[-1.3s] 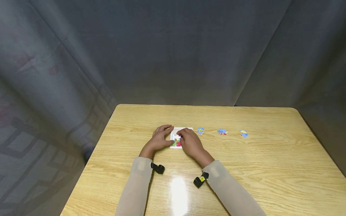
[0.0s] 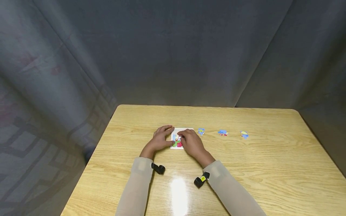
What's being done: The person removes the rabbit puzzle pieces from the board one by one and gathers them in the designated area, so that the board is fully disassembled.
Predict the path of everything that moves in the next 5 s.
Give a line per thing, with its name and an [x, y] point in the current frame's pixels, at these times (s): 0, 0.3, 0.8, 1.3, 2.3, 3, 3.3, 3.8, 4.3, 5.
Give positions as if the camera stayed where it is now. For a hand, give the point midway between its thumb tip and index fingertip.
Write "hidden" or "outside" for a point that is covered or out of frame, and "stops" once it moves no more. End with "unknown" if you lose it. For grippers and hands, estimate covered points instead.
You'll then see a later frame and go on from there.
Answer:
blue puzzle piece with yellow and white detail: [176, 137] [176, 137] [178, 136] [186, 139] [203, 145] stops
right hand: [181, 137] [181, 137] [183, 136] [193, 140] [209, 145] [208, 146] [208, 146] [208, 145] [208, 145] [207, 142]

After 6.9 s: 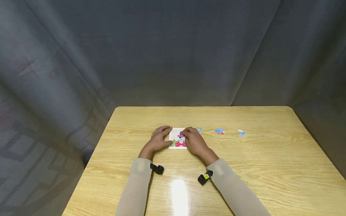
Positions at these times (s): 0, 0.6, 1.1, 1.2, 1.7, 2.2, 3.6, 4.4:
pink and white rabbit face puzzle piece: [181, 137] [182, 137] [181, 137] [181, 137] [181, 137] [181, 137] [187, 139] [214, 144]
right hand: [184, 135] [184, 135] [185, 135] [185, 135] [183, 137] [183, 137] [191, 139] [218, 144]

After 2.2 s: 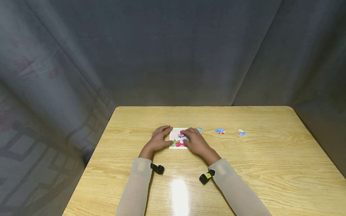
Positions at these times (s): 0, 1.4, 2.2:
pink and white rabbit face puzzle piece: [182, 137] [187, 139] [214, 144]
right hand: [183, 137] [191, 139] [218, 144]

